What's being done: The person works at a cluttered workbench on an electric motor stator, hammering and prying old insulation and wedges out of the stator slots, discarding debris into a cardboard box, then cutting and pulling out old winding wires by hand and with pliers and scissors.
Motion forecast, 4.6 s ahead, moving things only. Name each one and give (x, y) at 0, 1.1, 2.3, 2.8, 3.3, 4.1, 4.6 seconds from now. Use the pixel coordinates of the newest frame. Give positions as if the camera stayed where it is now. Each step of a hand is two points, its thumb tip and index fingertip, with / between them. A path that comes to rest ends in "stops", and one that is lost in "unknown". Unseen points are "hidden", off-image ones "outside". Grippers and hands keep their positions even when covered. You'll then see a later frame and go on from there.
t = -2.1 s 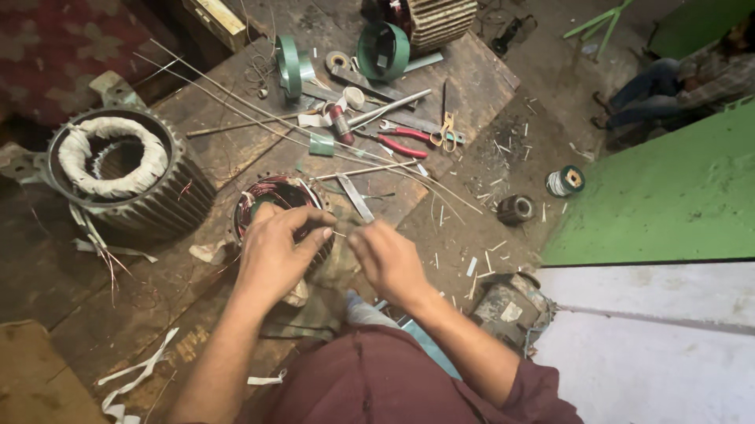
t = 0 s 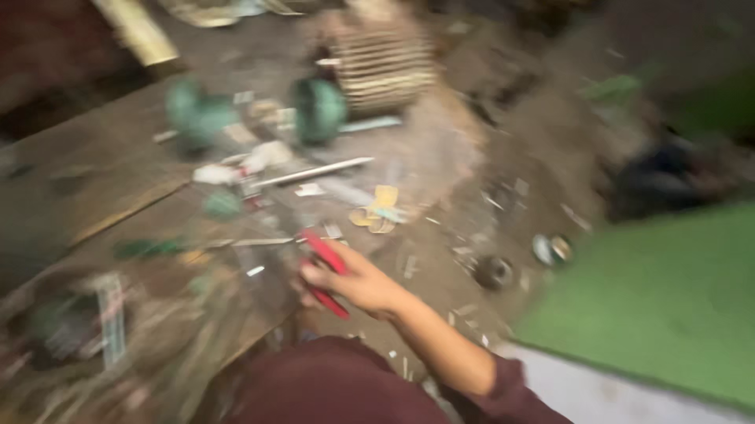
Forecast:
red-handled pliers: (316, 261) (168, 367) (191, 343) (211, 369) (227, 423) outside (188, 412)
motor stator with exposed copper windings: (68, 330) (68, 330) (68, 330) (68, 330) (67, 326) (107, 308) (113, 305)
right hand: (309, 272)/(305, 261) (228, 362)/(225, 331) (199, 357)/(205, 343) (243, 367)/(234, 337) outside/(256, 410) outside/(225, 411) outside/(220, 382)

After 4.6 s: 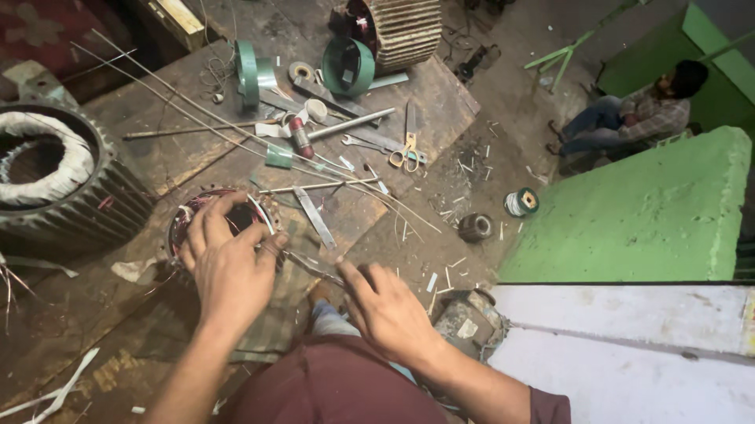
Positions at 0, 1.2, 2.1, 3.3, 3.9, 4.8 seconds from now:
red-handled pliers: (336, 278) (341, 274) (345, 288) (334, 202) (332, 209) hidden
left hand: (284, 242)/(272, 239) (289, 235)/(274, 234) (289, 234)/(274, 235) (243, 281)/(172, 271) (266, 282)/(239, 262) (263, 259)/(253, 256)
right hand: (345, 304)/(344, 265) (342, 296)/(357, 284) (350, 308)/(363, 294) (340, 222)/(339, 199) (371, 219)/(359, 218) (271, 237)/(262, 236)

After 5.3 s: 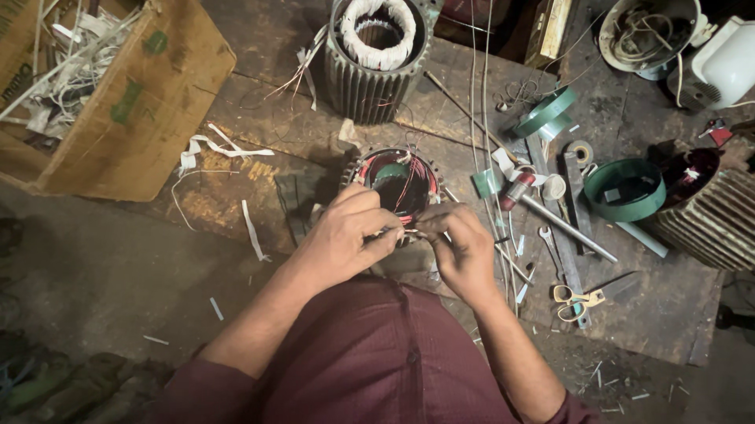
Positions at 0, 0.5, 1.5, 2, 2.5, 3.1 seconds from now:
left hand: (398, 239)/(396, 228) (396, 232)/(393, 223) (395, 232)/(386, 226) (395, 230)/(385, 225) (397, 230)/(385, 225) (380, 232)/(382, 220)
right hand: (427, 232)/(428, 228) (419, 232)/(422, 224) (421, 227)/(425, 222) (421, 227)/(425, 221) (419, 226)/(422, 222) (413, 227)/(413, 216)

